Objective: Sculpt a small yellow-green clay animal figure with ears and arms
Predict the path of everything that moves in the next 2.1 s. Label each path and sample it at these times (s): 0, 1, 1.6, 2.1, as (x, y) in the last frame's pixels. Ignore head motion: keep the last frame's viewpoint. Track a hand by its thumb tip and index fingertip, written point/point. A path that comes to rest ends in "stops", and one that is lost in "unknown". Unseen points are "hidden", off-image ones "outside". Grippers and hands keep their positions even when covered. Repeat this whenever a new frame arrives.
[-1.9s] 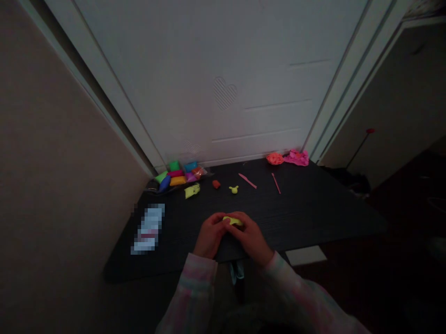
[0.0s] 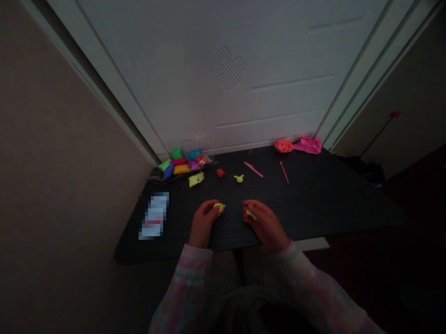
small yellow-green clay scrap: (220, 207) (202, 197) stops
yellow-green clay body ball: (252, 214) (259, 220) (249, 223) hidden
left hand: (220, 206)/(219, 203) (205, 198)/(205, 193) (224, 201)/(235, 197) (232, 209)/(243, 196)
right hand: (249, 205)/(245, 204) (255, 200)/(254, 197) (248, 203)/(247, 193) unknown

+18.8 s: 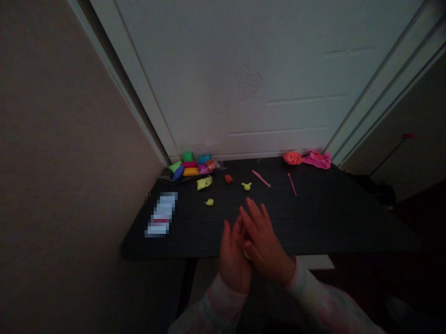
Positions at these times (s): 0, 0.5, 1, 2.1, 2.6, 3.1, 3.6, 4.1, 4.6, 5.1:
yellow-green clay body ball: (247, 254) (235, 230) (227, 212) (235, 205) (236, 205) stops
yellow-green clay head with ears: (247, 186) (247, 186) (247, 186) (237, 194) (238, 196) (236, 197) stops
left hand: (230, 220)/(247, 210) (249, 230)/(254, 228) (226, 208)/(230, 208) (233, 207)/(233, 202) stops
right hand: (239, 249)/(237, 211) (240, 222)/(237, 202) (250, 190)/(253, 172) (239, 198)/(237, 179) (239, 201)/(237, 181) (238, 203)/(235, 183) (238, 203)/(235, 183) (238, 205)/(234, 184) (239, 204)/(234, 184) (236, 204)/(232, 196)

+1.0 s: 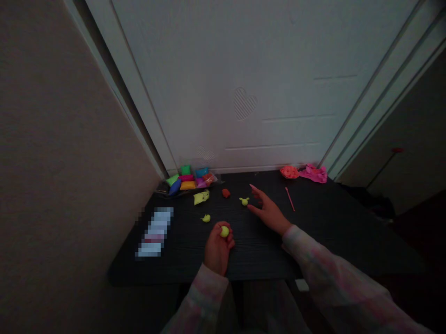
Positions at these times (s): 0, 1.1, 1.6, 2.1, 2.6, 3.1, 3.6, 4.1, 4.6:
yellow-green clay body ball: (224, 231) (233, 222) (234, 223) (234, 224) stops
yellow-green clay head with ears: (245, 201) (235, 211) (235, 213) (234, 214) stops
right hand: (248, 206)/(251, 187) (237, 216)/(234, 195) (237, 219)/(234, 197) (236, 221)/(233, 199) (236, 221)/(233, 199) (236, 224)/(232, 200) (237, 222)/(232, 201) (234, 222)/(229, 213) (234, 221)/(231, 216)

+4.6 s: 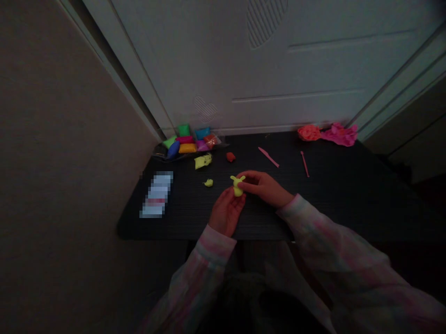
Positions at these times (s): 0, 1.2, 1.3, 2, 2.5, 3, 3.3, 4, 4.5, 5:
yellow-green clay body ball: (238, 191) (245, 173) (245, 175) (245, 176) (246, 177) (241, 174) stops
yellow-green clay head with ears: (238, 182) (247, 167) (246, 169) (246, 170) (246, 171) (241, 168) stops
left hand: (233, 189)/(235, 187) (249, 180)/(243, 167) (248, 180)/(244, 171) (247, 178)/(245, 173) (249, 179)/(245, 172) (245, 176)/(240, 171) (247, 179)/(241, 174) (243, 178)/(243, 174) (246, 174)/(243, 167) (245, 175)/(244, 168)
right hand: (237, 186)/(234, 180) (246, 171)/(244, 165) (245, 172)/(244, 167) (246, 175)/(244, 169) (245, 176)/(244, 166) (250, 172)/(246, 170) (247, 175)/(244, 173) (247, 178)/(242, 173) (243, 179)/(244, 173) (242, 179)/(243, 174)

